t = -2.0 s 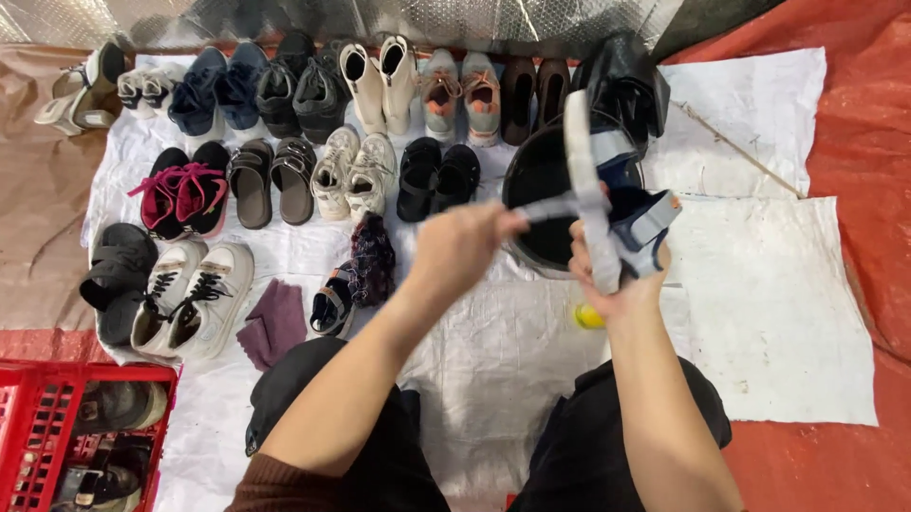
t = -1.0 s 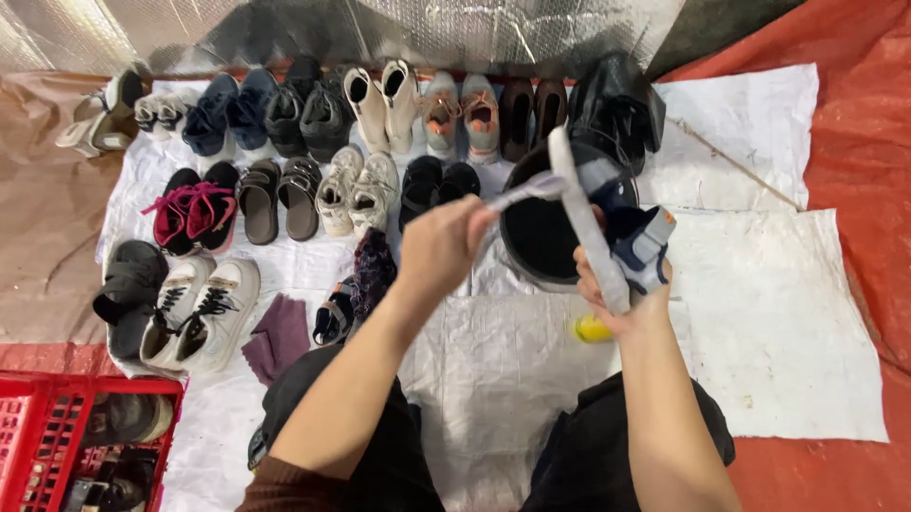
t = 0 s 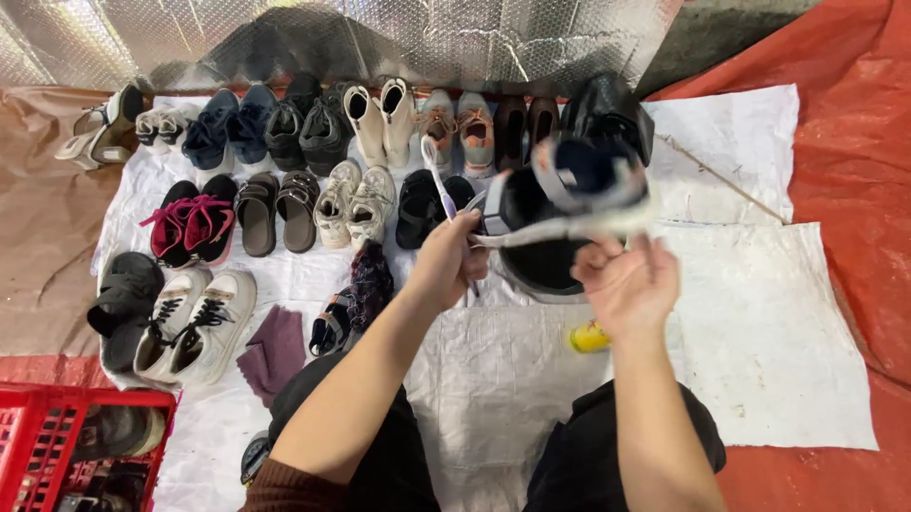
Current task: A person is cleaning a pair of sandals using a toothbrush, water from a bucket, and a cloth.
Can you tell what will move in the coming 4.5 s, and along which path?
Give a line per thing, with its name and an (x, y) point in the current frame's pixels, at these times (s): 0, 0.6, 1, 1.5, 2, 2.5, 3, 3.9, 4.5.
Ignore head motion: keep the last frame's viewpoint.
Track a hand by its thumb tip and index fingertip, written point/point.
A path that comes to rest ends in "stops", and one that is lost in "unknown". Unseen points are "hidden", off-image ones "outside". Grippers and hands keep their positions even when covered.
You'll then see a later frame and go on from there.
navy and orange sandal: (567, 196) (646, 231) (681, 249) (671, 240) (669, 233) (662, 216) (637, 226) (601, 238) (585, 254)
white and purple toothbrush: (447, 202) (558, 242) (517, 231) (511, 248) (493, 270) (491, 249) (505, 217) (556, 288) (517, 212)
left hand: (479, 216)/(476, 225) (585, 281)/(567, 274) (494, 253)/(506, 232) (500, 249)/(493, 252) (474, 286)/(485, 269) (467, 281)/(479, 252) (485, 239)/(480, 235) (560, 280)/(509, 287) (518, 221)/(481, 249)
right hand: (665, 239)/(638, 246) (638, 241)/(638, 252) (680, 255)/(678, 256) (665, 249)/(662, 250) (658, 253)/(658, 229) (651, 244)/(656, 219) (648, 235)/(630, 226) (594, 247)/(557, 242) (580, 241)/(552, 237)

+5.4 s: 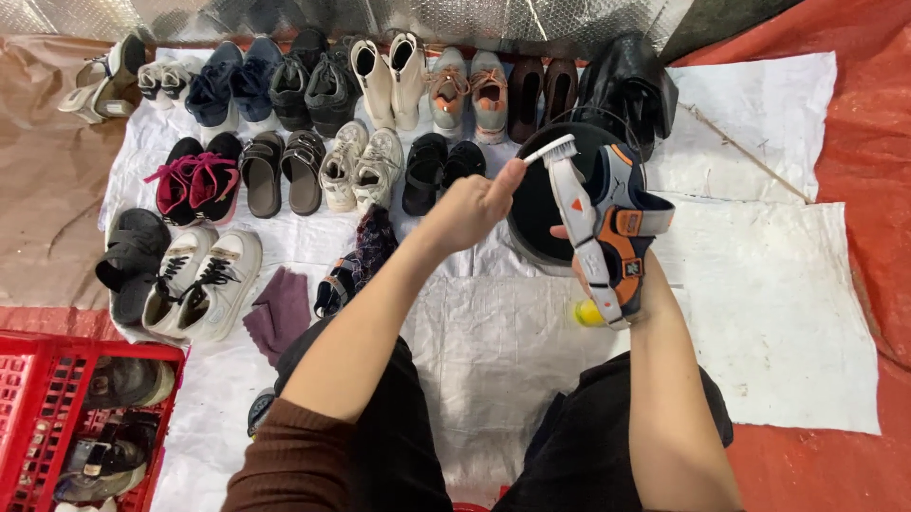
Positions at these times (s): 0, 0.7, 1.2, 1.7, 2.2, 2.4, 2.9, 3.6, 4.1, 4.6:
navy and orange sandal: (609, 230) (638, 239) (632, 239) (572, 186) (575, 182) (611, 176) (611, 182) (605, 188) (617, 188) (607, 191)
white and purple toothbrush: (530, 159) (564, 219) (527, 154) (499, 166) (579, 293) (525, 229) (556, 188) (568, 244) (556, 217) (559, 216)
left hand: (519, 169)/(501, 229) (554, 210)/(514, 260) (518, 170)/(533, 189) (556, 222)/(546, 172) (579, 257)/(578, 242) (527, 198)/(548, 180) (552, 215)/(523, 216) (566, 257)/(545, 248) (554, 234)/(532, 239) (553, 229)/(529, 235)
right hand: (600, 222)/(561, 224) (637, 248)/(584, 254) (606, 227)/(567, 257) (618, 220)/(606, 205) (595, 230)/(594, 222) (618, 218)/(619, 227) (639, 202)/(633, 244) (616, 231)/(606, 221) (636, 220)/(622, 223) (624, 216)/(618, 224)

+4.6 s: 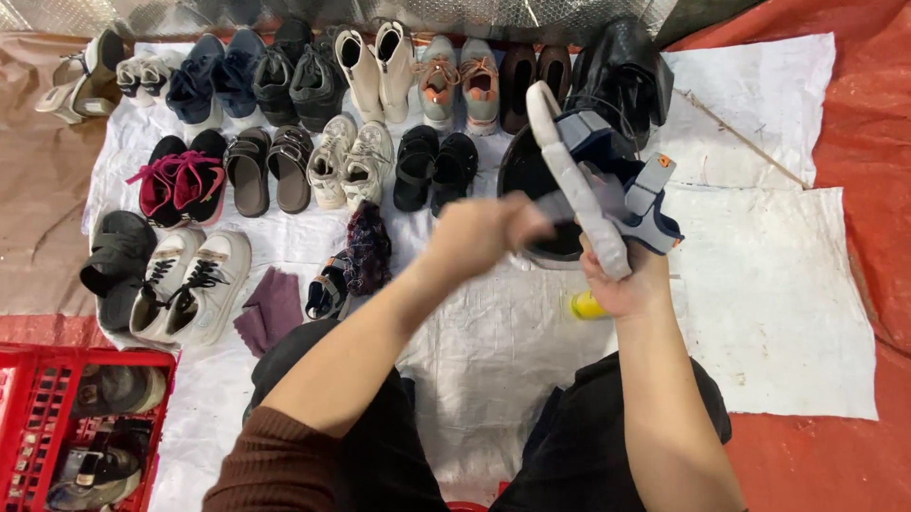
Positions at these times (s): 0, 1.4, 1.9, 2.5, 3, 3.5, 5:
navy and orange sandal: (601, 182) (600, 210) (592, 230) (592, 220) (558, 174) (683, 184) (749, 184)
white and purple toothbrush: (552, 209) (484, 133) hidden hidden (507, 158) (553, 114) (505, 223)
left hand: (546, 223)/(522, 229) (476, 158)/(466, 209) (508, 225)/(495, 253) (527, 220)/(508, 261) (539, 184)/(544, 183) (568, 154)/(555, 136) (491, 250)/(486, 248)
right hand: (619, 208)/(613, 217) (627, 209)/(597, 199) (614, 210)/(601, 194) (616, 209)/(622, 180) (586, 251)/(606, 173) (733, 208)/(638, 189) (809, 222)/(733, 171)

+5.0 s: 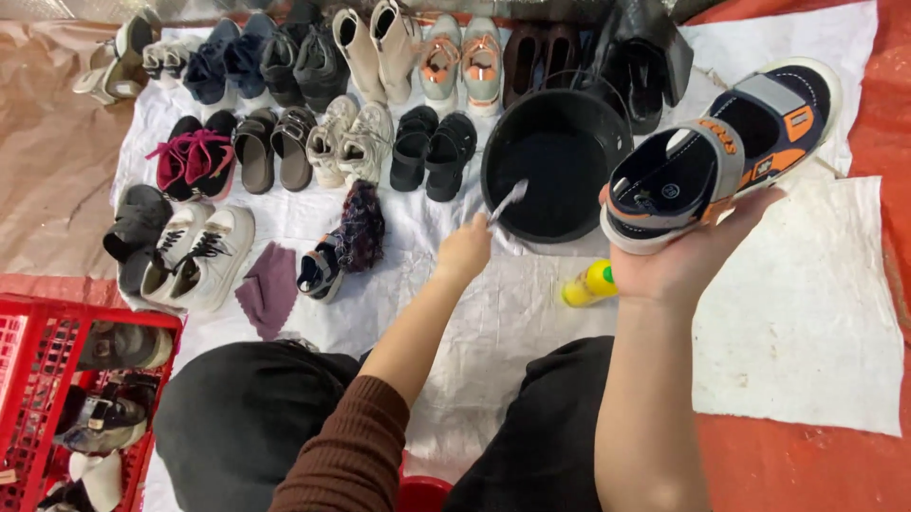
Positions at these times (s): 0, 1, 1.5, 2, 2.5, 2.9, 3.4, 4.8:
navy and orange sandal: (719, 156) (699, 148) (672, 148) (630, 125) (627, 124) (620, 126) (673, 107) (678, 125)
white and purple toothbrush: (501, 206) (510, 139) (548, 222) (545, 208) (562, 191) (551, 186) (542, 186) (548, 203)
left hand: (486, 233)/(482, 232) (483, 160)/(460, 189) (522, 239)/(503, 248) (526, 226)/(511, 231) (522, 219)/(511, 227) (534, 207)/(509, 215) (520, 209)/(499, 220) (522, 227)/(494, 240)
right hand: (780, 198)/(705, 143) (752, 203)/(673, 130) (718, 180)/(644, 140) (678, 161)/(603, 128) (677, 160)/(606, 127) (670, 168)/(578, 127) (719, 164)/(632, 107) (723, 178)/(648, 118)

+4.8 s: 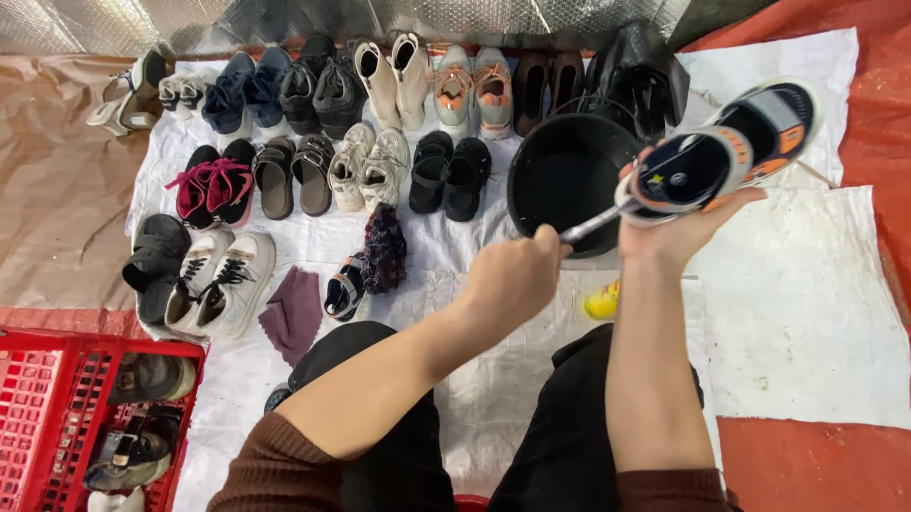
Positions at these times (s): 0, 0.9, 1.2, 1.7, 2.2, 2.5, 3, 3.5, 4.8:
navy and orange sandal: (717, 151) (704, 148) (676, 158) (702, 137) (588, 189) (562, 224) (703, 151) (685, 149) (685, 161)
white and purple toothbrush: (591, 225) (580, 206) (585, 194) (541, 132) (481, 88) (512, 83) (552, 218) (566, 213) (584, 196)
left hand: (566, 248)/(538, 261) (560, 230)/(537, 244) (553, 219)/(535, 230) (542, 157)/(548, 182) (515, 123)/(525, 123) (535, 134)/(543, 121) (529, 243)/(521, 256) (545, 249)/(530, 251) (578, 212)/(548, 229)
right hand: (764, 198)/(686, 145) (748, 190)/(668, 145) (725, 193)/(649, 157) (716, 173)/(677, 125) (586, 194)/(563, 162) (624, 192)/(531, 216) (744, 172)/(684, 136) (724, 182)/(651, 136) (732, 197)/(639, 139)

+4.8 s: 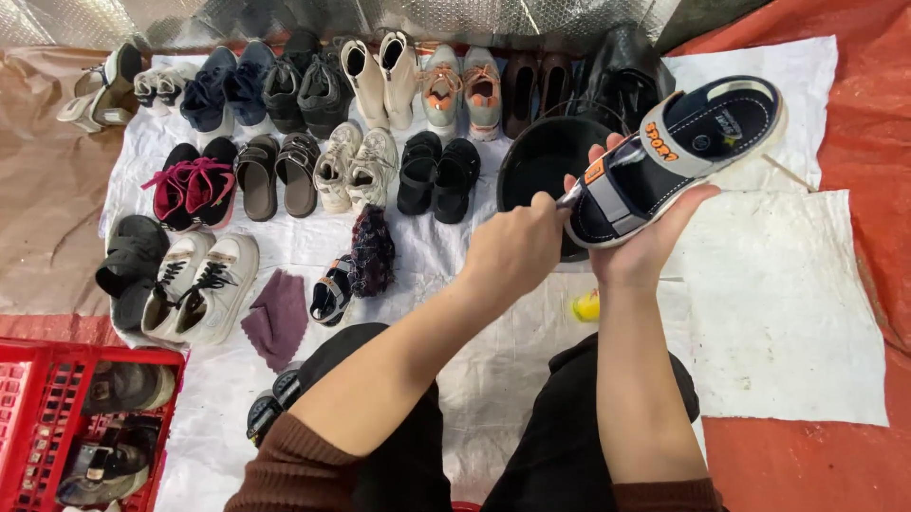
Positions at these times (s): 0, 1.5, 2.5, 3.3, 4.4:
navy and orange sandal: (672, 162) (690, 161) (701, 160) (628, 199) (716, 270)
white and purple toothbrush: (572, 196) (587, 240) (603, 251) (433, 300) (407, 309)
dark patterned cloth: (372, 252) (372, 252) (372, 252) (372, 252) (387, 223)
left hand: (566, 212)/(536, 230) (562, 269)/(545, 272) (583, 280)/(558, 283) (424, 324)/(426, 321) (342, 197)/(362, 206)
right hand: (718, 198)/(626, 140) (736, 184)/(657, 142) (749, 188)/(665, 148) (669, 202)/(601, 197) (748, 256)/(709, 233)

